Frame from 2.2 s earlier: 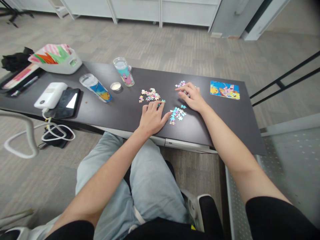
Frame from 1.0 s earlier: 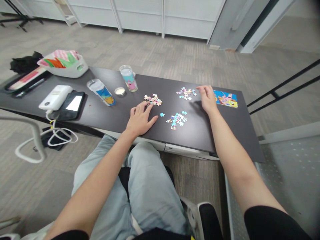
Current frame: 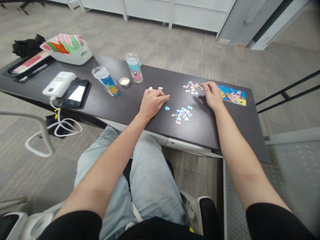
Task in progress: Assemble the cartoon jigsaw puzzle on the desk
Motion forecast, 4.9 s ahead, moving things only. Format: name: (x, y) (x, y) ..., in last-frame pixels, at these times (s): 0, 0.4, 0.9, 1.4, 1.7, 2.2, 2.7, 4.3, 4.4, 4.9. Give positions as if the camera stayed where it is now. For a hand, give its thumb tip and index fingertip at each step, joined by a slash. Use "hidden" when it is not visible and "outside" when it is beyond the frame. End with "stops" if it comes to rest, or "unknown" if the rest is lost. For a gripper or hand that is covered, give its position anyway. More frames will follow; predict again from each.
yellow puzzle piece: hidden hidden (165, 97) (169, 101) (171, 101) (186, 90) hidden hidden hidden hidden
left hand: (166, 99)/(169, 98) (165, 101)/(169, 100) (165, 102)/(166, 97) (165, 102)/(167, 100) (165, 103)/(171, 102) (184, 94)/(185, 88) (158, 102)/(159, 95) (155, 92)/(157, 90) (155, 92)/(157, 88) (160, 98)/(162, 95)

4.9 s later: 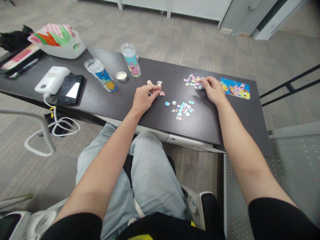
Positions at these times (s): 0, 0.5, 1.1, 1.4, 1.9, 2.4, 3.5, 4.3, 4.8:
pink puzzle piece: (162, 93) (169, 95) (186, 82) (186, 83) (186, 83) (186, 83) hidden hidden hidden
turquoise puzzle piece: hidden hidden hidden hidden hidden (163, 94) (171, 100) stops
beige puzzle piece: hidden hidden hidden hidden hidden hidden (160, 91) (162, 97) (162, 97)
left hand: (159, 92)/(161, 89) (164, 98)/(169, 97) (186, 86)/(185, 80) (156, 91)/(156, 86) (161, 97)/(161, 97) (162, 91)/(163, 95) (158, 87)/(159, 91) (158, 89)/(159, 92) (159, 94)/(158, 93)

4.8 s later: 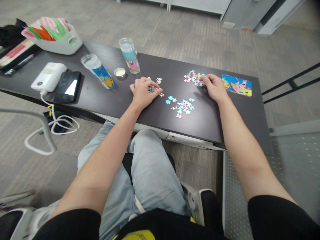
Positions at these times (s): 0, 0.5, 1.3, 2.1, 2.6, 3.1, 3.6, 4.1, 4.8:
white patterned puzzle piece: hidden hidden hidden hidden hidden hidden hidden (159, 79) (165, 85)
left hand: (159, 91)/(158, 90) (160, 98)/(157, 93) (160, 97)/(156, 91) (160, 93)/(160, 92) (169, 88)/(167, 87) (162, 88)/(163, 82) (170, 90)/(169, 81) (160, 79)/(158, 80) (164, 84)/(161, 80)

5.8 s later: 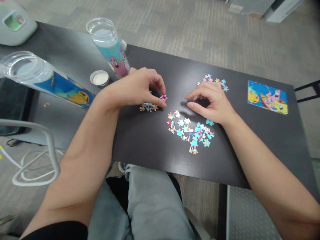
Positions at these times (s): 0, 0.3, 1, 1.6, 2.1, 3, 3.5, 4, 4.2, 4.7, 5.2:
magenta puzzle piece: (163, 98) (173, 101) (179, 98) (179, 97) (181, 95) hidden hidden hidden hidden hidden hidden
pale pink puzzle piece: hidden hidden hidden (172, 99) (176, 112) stops
cream puzzle piece: hidden hidden (164, 103) (164, 103) (164, 103) (166, 101) (171, 101) (173, 99) (172, 98) (191, 88) (191, 87)
left hand: (165, 107)/(161, 98) (170, 97)/(162, 92) (170, 101)/(164, 99) (171, 103)/(166, 96) (172, 95)/(165, 94) (166, 105)/(162, 100) (172, 105)/(169, 100) (166, 101)/(168, 97) (159, 100)/(159, 94) (157, 107)/(154, 103) (166, 104)/(159, 100)
right hand: (184, 104)/(183, 102) (184, 104)/(181, 100) (186, 103)/(178, 99) (190, 98)/(179, 95) (188, 96)/(180, 100) (185, 114)/(173, 108) (190, 104)/(175, 101) (190, 101)/(174, 100) (185, 104)/(173, 100) (202, 82)/(191, 90) (199, 85)/(188, 88)

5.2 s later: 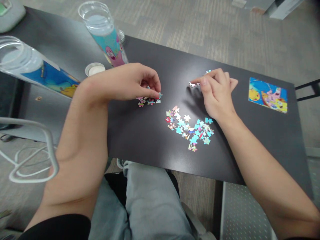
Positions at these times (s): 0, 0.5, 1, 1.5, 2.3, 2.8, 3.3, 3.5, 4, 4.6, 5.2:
tan puzzle piece: (159, 95) (176, 101) (176, 101) (177, 102) (189, 85) hidden hidden hidden hidden hidden hidden
red and teal puzzle piece: hidden hidden (160, 98) (173, 106) (173, 106) (173, 106) (173, 106) (173, 106) (173, 106) (173, 106) hidden
teal and pink puzzle piece: hidden hidden hidden hidden hidden hidden (170, 91) (169, 90) (189, 82) stops
tan puzzle piece: hidden hidden hidden hidden hidden hidden hidden hidden (166, 97) (168, 95) (182, 94)
left hand: (166, 101)/(158, 96) (165, 101)/(159, 91) (162, 106)/(158, 99) (168, 90)/(163, 88) (156, 103)/(159, 86) (170, 101)/(167, 77) (167, 81)/(163, 68) (156, 96)/(159, 76) (171, 99)/(167, 85) (167, 98)/(161, 96) (175, 104)/(166, 93)
right hand: (200, 81)/(188, 85) (189, 94)/(178, 93) (178, 104)/(176, 99) (180, 103)/(178, 102) (189, 91)/(185, 87) (181, 100)/(175, 94) (180, 109)/(171, 99) (180, 102)/(172, 93) (195, 84)/(188, 84) (179, 104)/(171, 97) (182, 97)/(179, 91)

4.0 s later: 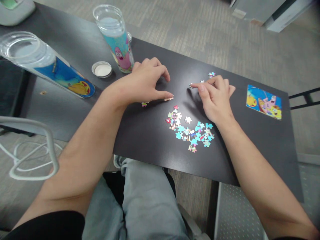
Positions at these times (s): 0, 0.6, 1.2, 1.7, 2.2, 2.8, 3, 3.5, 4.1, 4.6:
tan puzzle piece: (169, 99) (170, 97) (184, 96) (188, 94) (190, 92) hidden hidden hidden hidden hidden
turquoise puzzle piece: hidden hidden hidden hidden (157, 88) (178, 91) (178, 95) (178, 94) (178, 109) (178, 109)
pink and white puzzle piece: hidden hidden hidden hidden hidden (169, 98) (169, 98) (169, 99) (168, 97) (174, 107)
left hand: (173, 100)/(170, 87) (170, 99)/(164, 97) (177, 105)/(169, 95) (162, 90)/(156, 81) (160, 95)/(157, 90) (179, 94)/(178, 89) (180, 93)/(181, 88) (172, 99)/(169, 94) (172, 95)/(170, 89) (175, 90)/(170, 85)
right hand: (197, 87)/(190, 87) (180, 106)/(173, 99) (184, 99)/(181, 93) (189, 96)/(189, 93) (193, 95)/(190, 95) (193, 92)/(188, 87) (188, 97)/(182, 91) (183, 100)/(179, 96) (185, 101)/(178, 98) (185, 101)/(179, 99)

